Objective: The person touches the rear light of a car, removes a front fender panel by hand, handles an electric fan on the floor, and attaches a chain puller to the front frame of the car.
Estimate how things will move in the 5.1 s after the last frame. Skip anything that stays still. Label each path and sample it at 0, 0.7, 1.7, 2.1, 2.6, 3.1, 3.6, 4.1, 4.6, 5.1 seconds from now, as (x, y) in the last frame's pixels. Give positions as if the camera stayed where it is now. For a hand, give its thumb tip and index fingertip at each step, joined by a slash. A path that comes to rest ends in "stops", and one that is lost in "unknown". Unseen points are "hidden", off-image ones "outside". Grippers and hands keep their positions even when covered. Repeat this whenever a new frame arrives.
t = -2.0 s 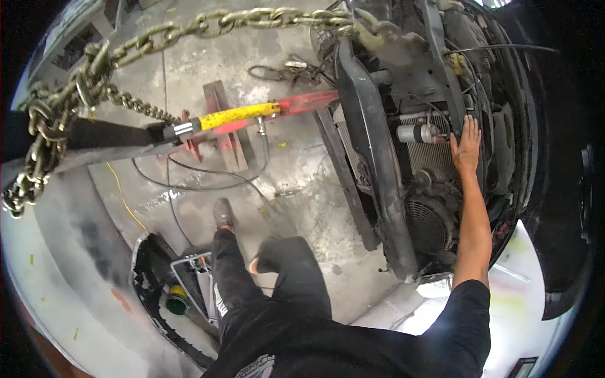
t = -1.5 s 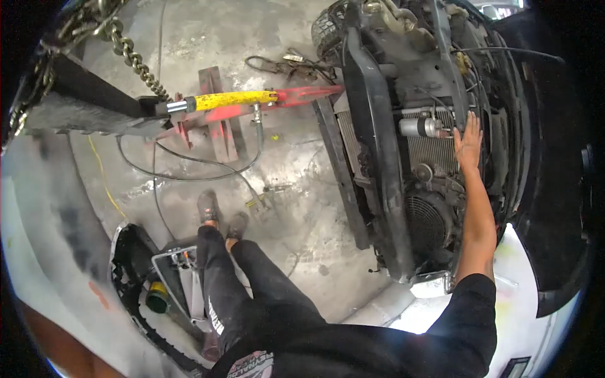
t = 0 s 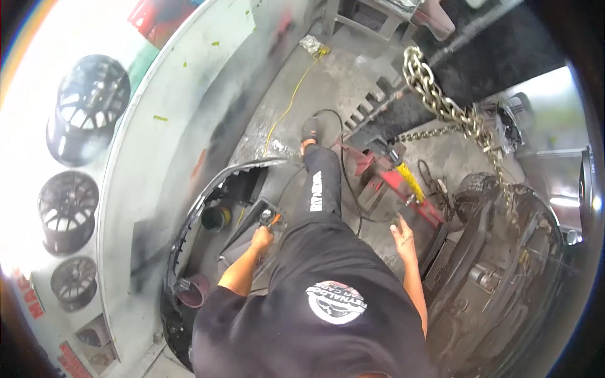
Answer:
left hand: (271, 233)/(269, 230) (326, 11)/(327, 13) (420, 43)/(417, 45) (463, 67)/(461, 69) (528, 139)/(528, 143) (534, 204)/(537, 219) (530, 207)/(535, 220) (529, 212)/(533, 222) (529, 213)/(533, 224) (527, 232)/(523, 236)
right hand: (394, 226)/(401, 216) (408, 164)/(401, 174) (331, 84)/(327, 85) (483, 94)/(484, 103) (515, 177)/(509, 176) (496, 165)/(496, 170) (490, 166)/(489, 170) (486, 170)/(485, 176) (487, 172)/(486, 178) (498, 173)/(498, 178)

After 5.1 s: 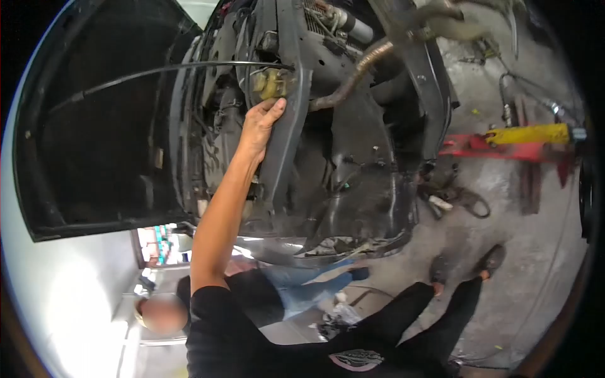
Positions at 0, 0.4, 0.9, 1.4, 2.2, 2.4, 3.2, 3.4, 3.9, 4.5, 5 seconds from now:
bent metal pulling hook bar: (364, 64) (364, 64) hidden hidden (343, 86) (344, 85) (338, 92) (347, 81) (341, 81) (355, 70) (335, 54)
left hand: (284, 101)/(290, 106) (227, 210)/(219, 195) (236, 240)/(237, 233) (245, 233)/(242, 228) (315, 118)/(327, 108) (300, 112)/(308, 98) (294, 111)/(300, 100) (309, 107)/(313, 98) (297, 105)/(299, 94) (289, 104)/(298, 90) (336, 125)/(336, 120)

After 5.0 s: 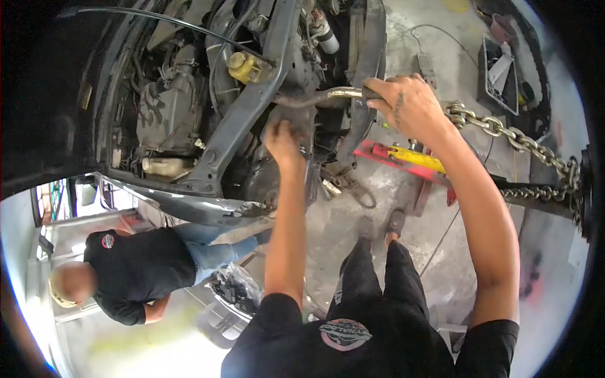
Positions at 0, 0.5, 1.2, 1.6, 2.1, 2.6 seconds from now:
bent metal pulling hook bar: (331, 94) (331, 112) hidden hidden hidden hidden
heavy steel chain with hook: (518, 140) (531, 133) stops
left hand: (288, 120)/(288, 115) outside unknown
right hand: (379, 103)/(376, 84) (424, 258)/(426, 244) (489, 323)/(491, 316) (537, 288)/(538, 281) (562, 234)/(560, 230) (569, 155)/(565, 152)

